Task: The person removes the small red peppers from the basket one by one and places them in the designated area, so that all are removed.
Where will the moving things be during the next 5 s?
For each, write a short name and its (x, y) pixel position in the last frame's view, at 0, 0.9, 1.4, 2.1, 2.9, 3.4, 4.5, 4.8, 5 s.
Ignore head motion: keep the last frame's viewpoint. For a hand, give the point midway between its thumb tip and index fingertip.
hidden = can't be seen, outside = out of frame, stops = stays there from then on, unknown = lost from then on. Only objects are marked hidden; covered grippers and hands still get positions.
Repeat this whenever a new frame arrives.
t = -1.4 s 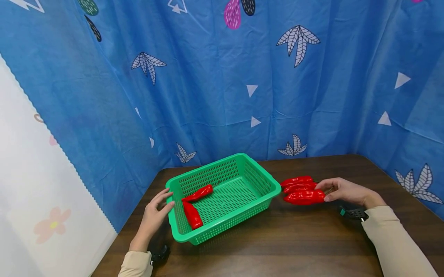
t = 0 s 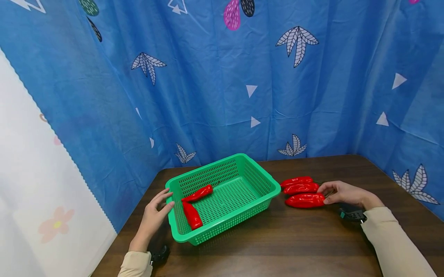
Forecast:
right hand: (322, 200) (325, 198) (336, 190) (304, 165) (256, 152) (238, 159) (217, 177) (214, 180) (211, 183)

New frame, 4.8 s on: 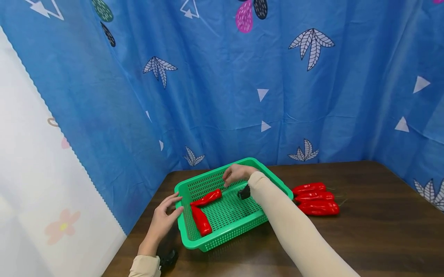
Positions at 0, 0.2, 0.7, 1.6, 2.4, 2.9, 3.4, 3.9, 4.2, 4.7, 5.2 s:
red pepper: (208, 199) (208, 199) (208, 199) (207, 199) (206, 196) (207, 196) (205, 195) (203, 190) (202, 186) (197, 182) (201, 181)
right hand: (222, 184) (220, 187) (218, 191) (216, 196) (214, 194) (212, 192) (213, 189) (212, 184) (212, 181) (208, 175) (213, 174)

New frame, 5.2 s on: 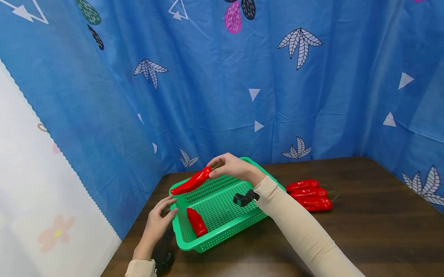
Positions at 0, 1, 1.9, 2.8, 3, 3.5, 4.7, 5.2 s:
red pepper: (194, 182) (213, 183) (247, 187) (278, 200) (285, 200) (297, 209) (318, 219) (319, 223)
right hand: (206, 174) (230, 175) (263, 181) (291, 192) (298, 194) (312, 199) (333, 210) (337, 215)

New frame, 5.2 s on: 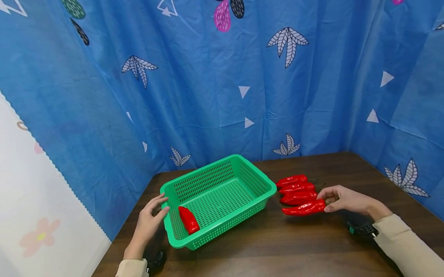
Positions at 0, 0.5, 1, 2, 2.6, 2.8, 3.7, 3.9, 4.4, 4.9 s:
right hand: (323, 207) (324, 211) (323, 211) (329, 205) (310, 185) (295, 182) (230, 177) (222, 180) (212, 186) (204, 194)

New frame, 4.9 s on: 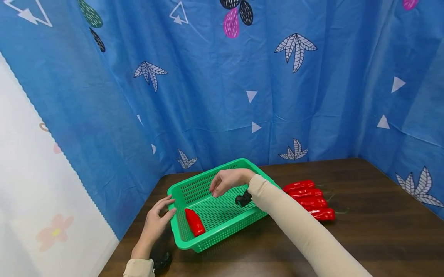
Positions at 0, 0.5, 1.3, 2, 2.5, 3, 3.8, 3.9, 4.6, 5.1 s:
right hand: (211, 196) (204, 202) (196, 210) (197, 218) (200, 221) (200, 225) (195, 222) (195, 223) (192, 220) (192, 224)

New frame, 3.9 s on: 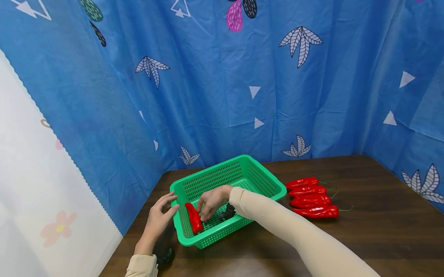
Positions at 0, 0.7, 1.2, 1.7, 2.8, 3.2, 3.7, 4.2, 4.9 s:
red pepper: (194, 219) (193, 216) (192, 218) (192, 216) (190, 214) (189, 214) (189, 212) (189, 210) (193, 204)

